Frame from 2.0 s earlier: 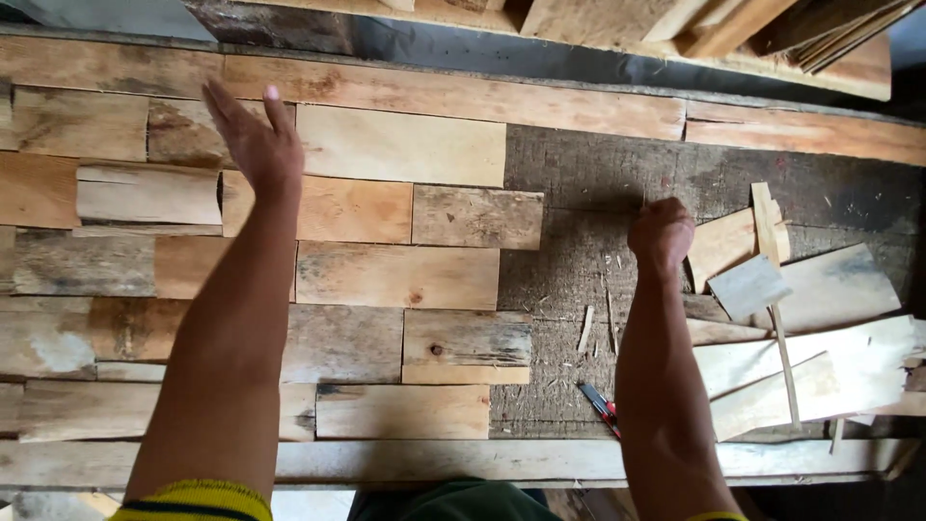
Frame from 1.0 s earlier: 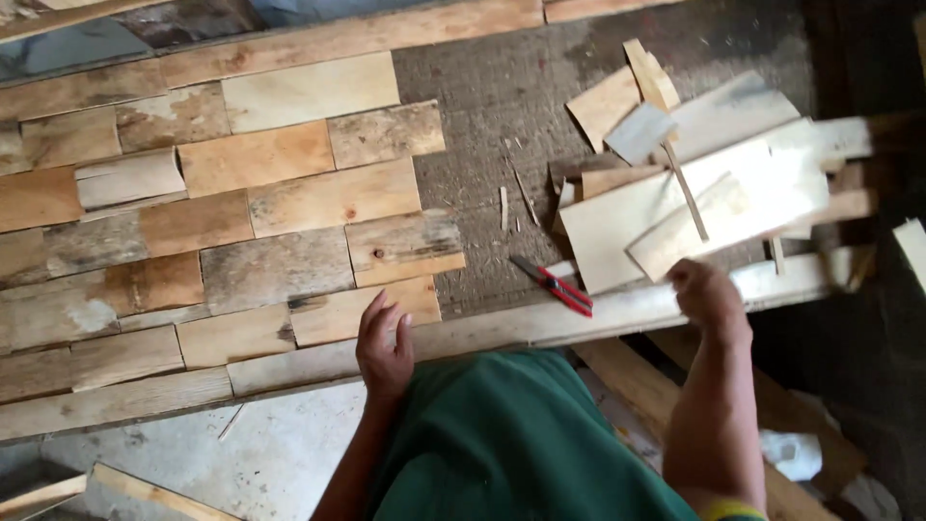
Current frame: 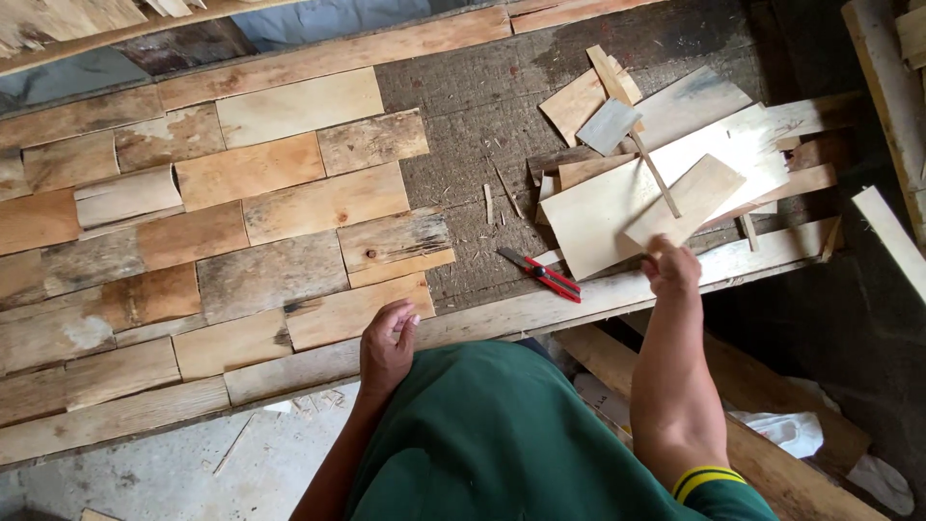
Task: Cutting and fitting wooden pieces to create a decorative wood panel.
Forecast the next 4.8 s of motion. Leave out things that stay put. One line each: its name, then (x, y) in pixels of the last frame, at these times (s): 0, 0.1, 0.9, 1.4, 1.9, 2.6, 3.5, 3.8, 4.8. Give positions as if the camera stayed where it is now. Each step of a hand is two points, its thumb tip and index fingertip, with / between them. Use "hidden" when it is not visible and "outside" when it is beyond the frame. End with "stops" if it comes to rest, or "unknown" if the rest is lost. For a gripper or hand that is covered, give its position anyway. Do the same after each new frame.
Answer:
narrow pale wood slat: (686, 204) (683, 203) (713, 206) (655, 197) (655, 197) (655, 197) (655, 197) (655, 197) (691, 212)
large cream veneer sheet: (658, 191) (658, 191) (693, 207) (686, 205) stops
grey-stained wide veneer piece: (690, 106) (690, 106) (690, 106) (690, 106) (690, 106) (666, 93) (739, 85) (584, 130) (483, 239)
left hand: (416, 317)/(412, 306) (425, 310)/(422, 300) (460, 295)/(454, 280) (454, 303)/(447, 290) (446, 310)/(437, 299) (433, 311)/(421, 304) (423, 300)/(413, 289) (440, 270)/(434, 260) (428, 271)/(419, 258)
right hand: (650, 239)/(667, 249) (642, 234)/(657, 240) (706, 251)/(702, 253) (663, 138)/(711, 126) (642, 129)/(713, 107) (616, 130)/(676, 99) (741, 138)/(748, 130) (650, 152)/(643, 150) (651, 255)/(709, 247)

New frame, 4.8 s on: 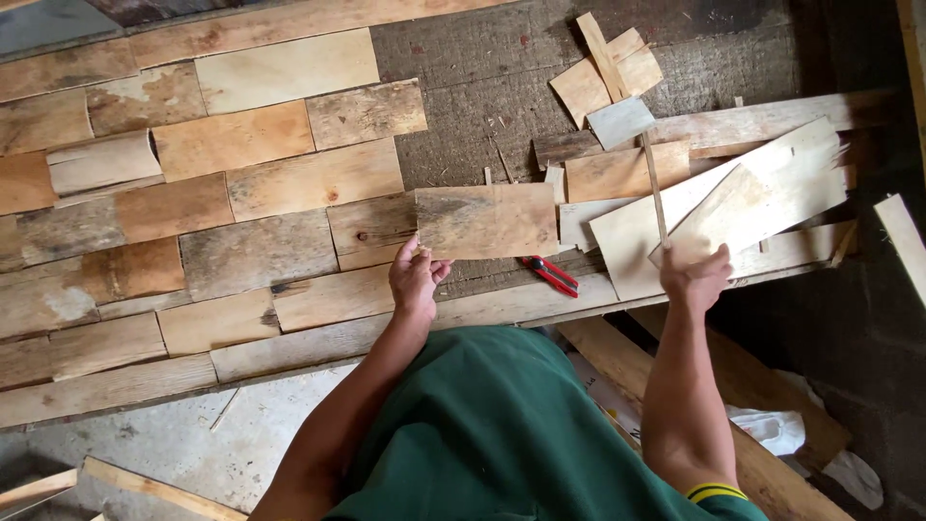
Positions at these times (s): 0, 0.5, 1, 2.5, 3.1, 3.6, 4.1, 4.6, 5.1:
narrow pale wood slat: (712, 217) (725, 222) (749, 203) (747, 188) stops
grey-stained wide veneer piece: (486, 221) (477, 218) (470, 209) (592, 242) (574, 256) stops
tan rectangular veneer piece: (602, 80) (602, 80) (602, 80) (635, 67) (585, 97) (468, 169) (458, 173) (433, 130) (425, 68)
left hand: (426, 251)/(418, 235) (420, 252)/(413, 237) (415, 249)/(407, 235) (533, 264)/(517, 249) (514, 145)/(507, 126) (420, 192)/(417, 180) (412, 194)/(406, 184) (396, 158)/(391, 153) (376, 134)/(374, 110)
right hand: (662, 251)/(725, 248) (666, 255)/(735, 259) (690, 245)/(752, 232) (675, 72)/(675, 68) (648, 96)/(653, 95) (547, 152)/(539, 150) (552, 148)/(547, 165) (501, 144)/(496, 136) (491, 96)/(492, 94)

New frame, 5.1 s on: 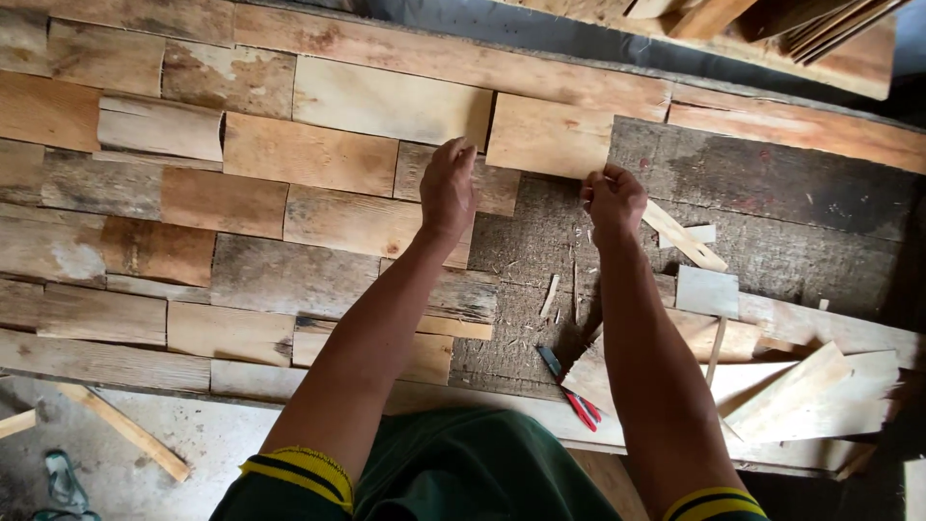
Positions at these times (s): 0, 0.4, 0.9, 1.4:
left hand: (459, 167)/(469, 143) (477, 176)/(486, 160) (491, 195)/(494, 163) (505, 203)/(494, 165)
right hand: (594, 173)/(595, 170) (584, 164)/(587, 158) (578, 163)/(581, 159) (575, 165)/(579, 166)

